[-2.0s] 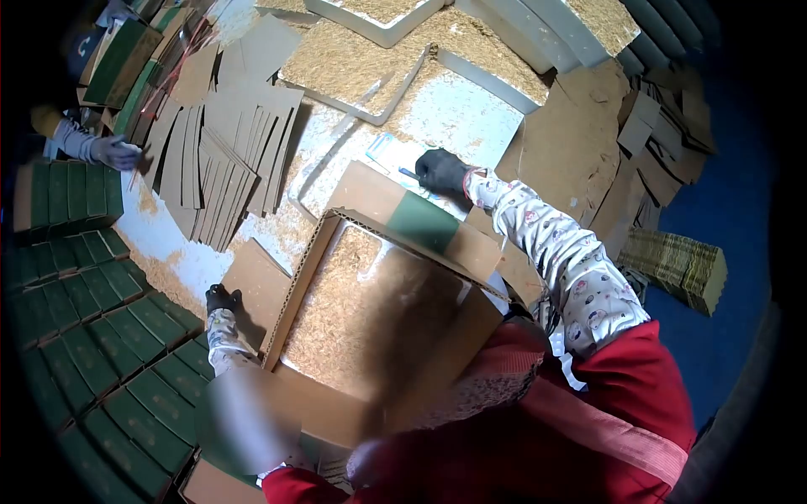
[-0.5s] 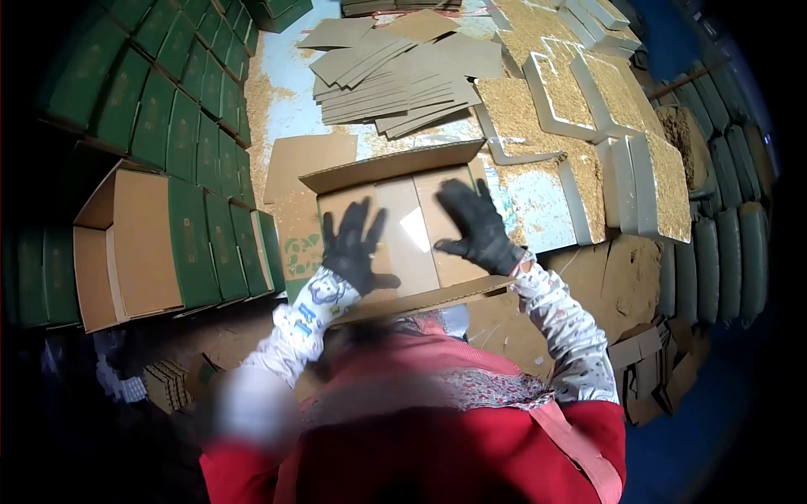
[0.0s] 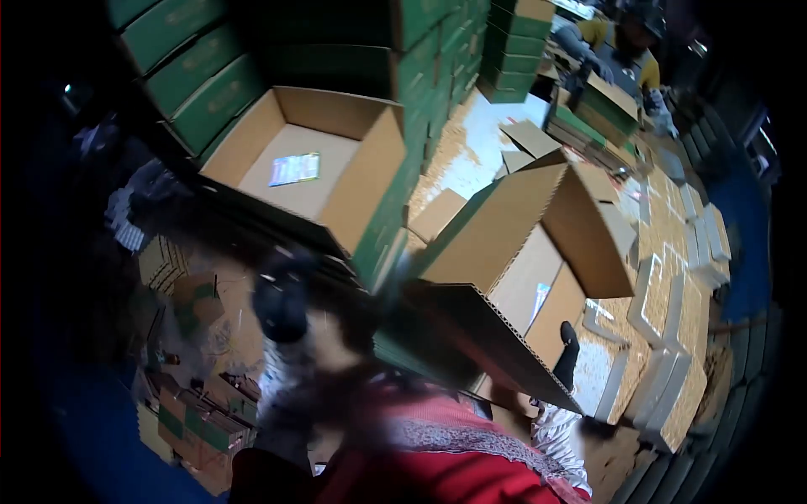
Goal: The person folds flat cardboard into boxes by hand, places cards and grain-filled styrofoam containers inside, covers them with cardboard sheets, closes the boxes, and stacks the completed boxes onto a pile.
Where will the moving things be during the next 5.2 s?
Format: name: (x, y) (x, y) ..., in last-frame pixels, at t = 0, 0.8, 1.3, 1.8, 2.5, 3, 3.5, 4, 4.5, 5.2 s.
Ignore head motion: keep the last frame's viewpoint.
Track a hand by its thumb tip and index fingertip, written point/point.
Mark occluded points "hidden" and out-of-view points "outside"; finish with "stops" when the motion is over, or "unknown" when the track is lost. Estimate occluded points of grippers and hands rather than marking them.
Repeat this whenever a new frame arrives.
green and brown cardboard box: (517, 277) (314, 134) stops
green and brown cardboard box: (416, 340) (416, 340) (492, 322) (543, 351) (538, 329) (529, 292) (557, 314) (558, 302) (510, 330) (531, 315)
grain-filled styrofoam container: (678, 403) (678, 403) (678, 403) (678, 403) (678, 403) (678, 403) (678, 403) (687, 385) (579, 273) (521, 316)
left hand: (287, 269)/(290, 250) (257, 227)/(242, 217) (423, 285)/(405, 268) (507, 383)/(518, 357) (508, 314)/(530, 283) (446, 275)/(462, 269) (488, 266)/(504, 250) (506, 265)/(510, 247) (483, 220)/(497, 219) (471, 215)/(471, 205)
right hand: (569, 324)/(545, 315) (431, 219)/(438, 184) (578, 352)/(584, 342) (531, 361)/(538, 307) (533, 280)/(537, 261) (533, 332)/(552, 305) (650, 394)/(665, 400) (677, 424)/(673, 415) (611, 350)/(632, 310) (564, 353)/(566, 342)

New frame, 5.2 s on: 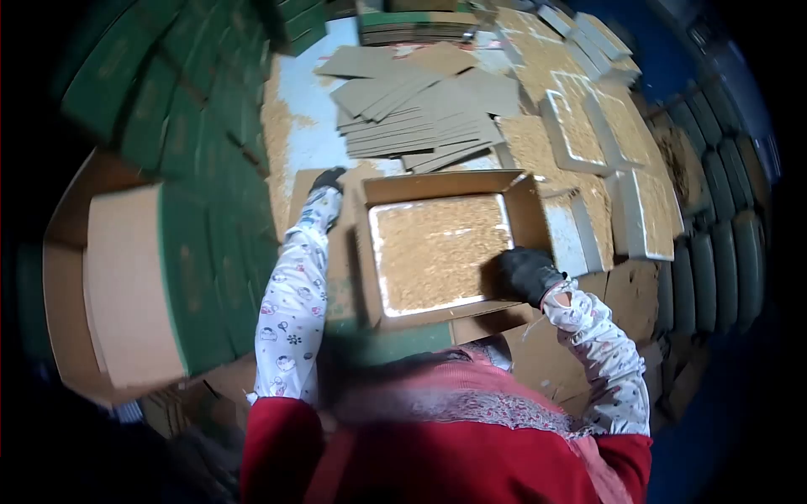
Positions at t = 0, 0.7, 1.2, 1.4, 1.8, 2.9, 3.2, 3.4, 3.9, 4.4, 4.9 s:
green and brown cardboard box: (448, 246) (448, 246) (448, 246) (448, 246) (448, 246) (453, 250) (433, 246) (406, 261) (150, 195) (82, 249) (82, 249)
green and brown cardboard box: (410, 338) (410, 338) (410, 338) (410, 338) (410, 338) (410, 338) (410, 338) (410, 338) (410, 338) (410, 338) (412, 284)
cardboard cover sheet: (322, 195) (356, 185) (358, 176) (344, 190) (349, 197) (474, 267) (474, 267) (474, 267) (474, 267) hidden hidden
small blue and white card: hidden (503, 229) (505, 233) (517, 235) (522, 236) (438, 248) (438, 248) (438, 248) (438, 248) hidden hidden
left hand: (330, 185)/(324, 175) (329, 186)/(322, 172) (341, 181)/(333, 163) (323, 184)/(316, 164) (332, 188)/(326, 169) (396, 314)/(417, 270) (382, 287)/(363, 261) (338, 329)/(335, 294) (102, 342)/(99, 331) (132, 411)/(120, 404) (320, 292)/(297, 288)
right hand: (509, 268)/(504, 253) (515, 249)/(517, 246) (516, 245)/(517, 242) (514, 248)/(516, 244) (511, 247)/(515, 244) (537, 268)/(539, 210) (503, 237)/(502, 225) (495, 258)/(479, 251) (266, 194)/(244, 191) (207, 259)/(181, 227) (517, 245)/(519, 230)

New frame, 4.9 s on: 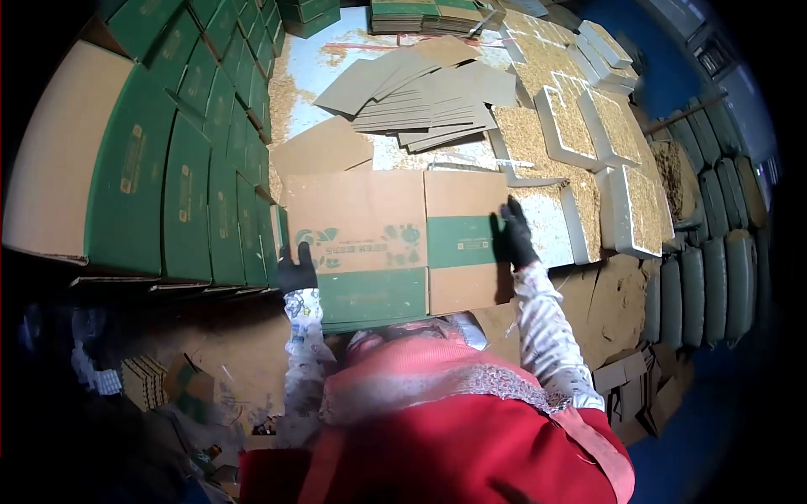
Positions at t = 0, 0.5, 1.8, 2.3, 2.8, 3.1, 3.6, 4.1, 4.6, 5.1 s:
green and brown cardboard box: (397, 246) (402, 271) (358, 223) (419, 195) (416, 203) (430, 204) (442, 216) stops
grain-filled styrofoam container: (634, 212) (634, 212) (634, 212) (634, 212) (630, 204) (517, 118) (445, 189) (433, 221) stops
cardboard cover sheet: (322, 149) (322, 149) (322, 149) (322, 149) (322, 149) (322, 149) (322, 149) (326, 149) (323, 156) (443, 141)
left hand: (307, 245)/(285, 240) (429, 316)/(419, 282) (326, 268)/(314, 234) (358, 178)/(374, 151) (369, 179)/(373, 159) (356, 150)/(358, 136) (367, 159)/(365, 138) (310, 153)/(304, 140) (294, 158)/(280, 148) (410, 188)/(415, 177)
right hand: (502, 216)/(505, 204) (428, 280)/(400, 210) (437, 245)/(447, 200) (612, 216)/(634, 217) (633, 245)/(634, 234) (577, 208)/(595, 180) (514, 227)/(511, 177) (502, 196)/(501, 190) (504, 221)/(512, 214) (513, 203)/(515, 219)

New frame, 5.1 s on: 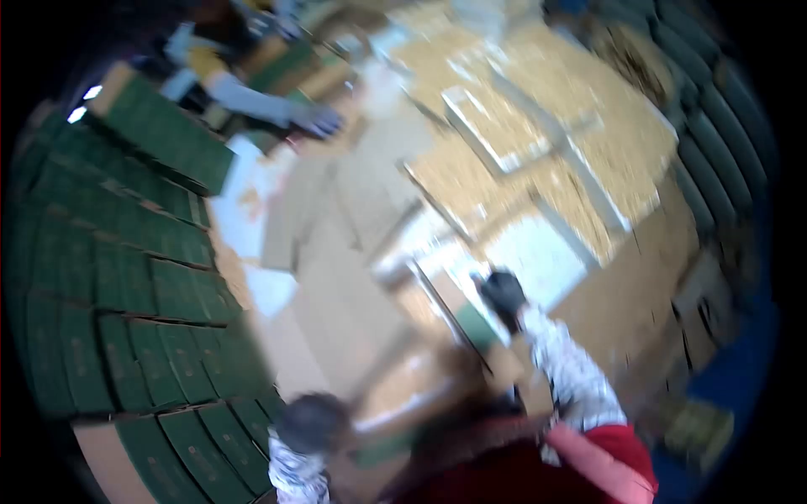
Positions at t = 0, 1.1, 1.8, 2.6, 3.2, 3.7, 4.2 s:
green and brown cardboard box: (416, 365) (369, 369) hidden (114, 482) stops
green and brown cardboard box: (477, 325) (477, 325) (477, 325) (404, 378) (430, 345) (417, 347) (440, 381)
cardboard cover sheet: (338, 321) (361, 363) (361, 363) hidden hidden hidden hidden
small blue and white card: (477, 280) (381, 373) hidden hidden hidden hidden hidden
left hand: (324, 407)/(323, 395) (335, 417)/(321, 393) (162, 480)/(156, 474) (341, 441)/(317, 431) (353, 408)/(343, 400) (319, 403)/(298, 404) (464, 428)/(435, 425)
right hand: (474, 280)/(488, 289) (418, 350)/(412, 341) unknown

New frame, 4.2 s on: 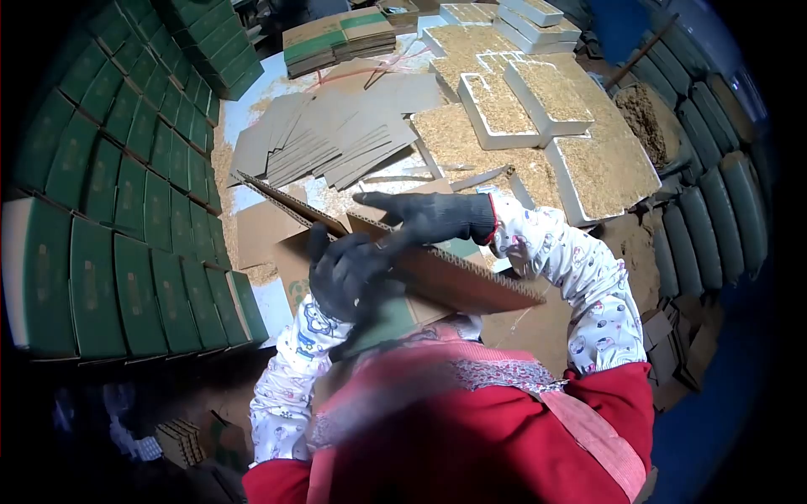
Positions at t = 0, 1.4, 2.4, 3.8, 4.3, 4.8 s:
green and brown cardboard box: (391, 258) (323, 220) (385, 217) (388, 235) stops
grain-filled styrofoam container: (550, 97) (550, 97) (544, 87) (387, 236) stops
cardboard cover sheet: (267, 229) (267, 229) (267, 229) (284, 217) (280, 211) (264, 213)
left hand: (406, 280)/(384, 253) (272, 230)/(277, 213) (318, 220)/(315, 207) (267, 228)/(257, 207) (256, 229)/(249, 206) (241, 227)/(231, 206)
right hand: (385, 254)/(358, 205) (376, 232)/(371, 214) (557, 102)/(555, 105) (458, 189)/(458, 176) (490, 212)/(500, 208) (491, 222)/(501, 209)

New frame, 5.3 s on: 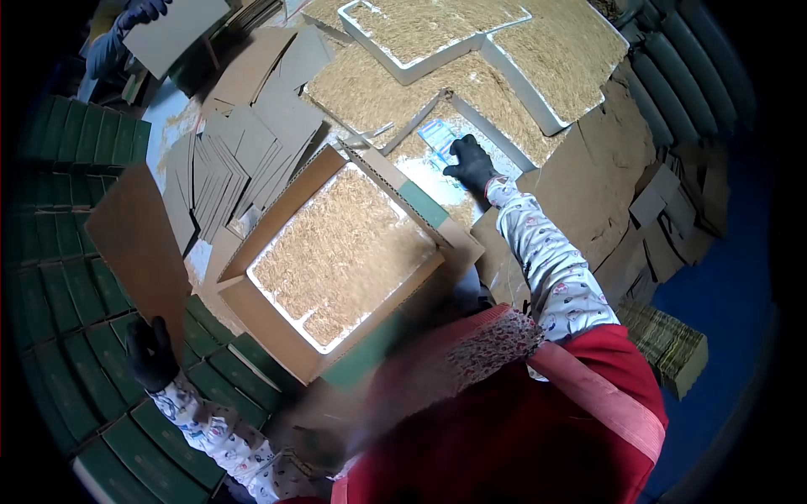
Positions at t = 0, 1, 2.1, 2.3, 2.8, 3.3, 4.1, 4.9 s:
green and brown cardboard box: (334, 262) (324, 275) hidden hidden (129, 487) stops
green and brown cardboard box: (426, 208) (426, 208) (426, 208) (426, 208) (426, 208) (321, 304) (326, 337) (304, 340)
cardboard cover sheet: (139, 252) (319, 292) hidden hidden hidden hidden hidden hidden
small blue and white card: (443, 141) (325, 263) hidden hidden hidden hidden hidden hidden
left hand: (162, 319)/(156, 321) (304, 374)/(293, 335) outside outside (220, 485)/(212, 483) (269, 370)/(250, 378) (352, 403)/(282, 378) (336, 388)/(328, 362)
right hand: (450, 170)/(454, 153) (399, 248)/(351, 221) unknown

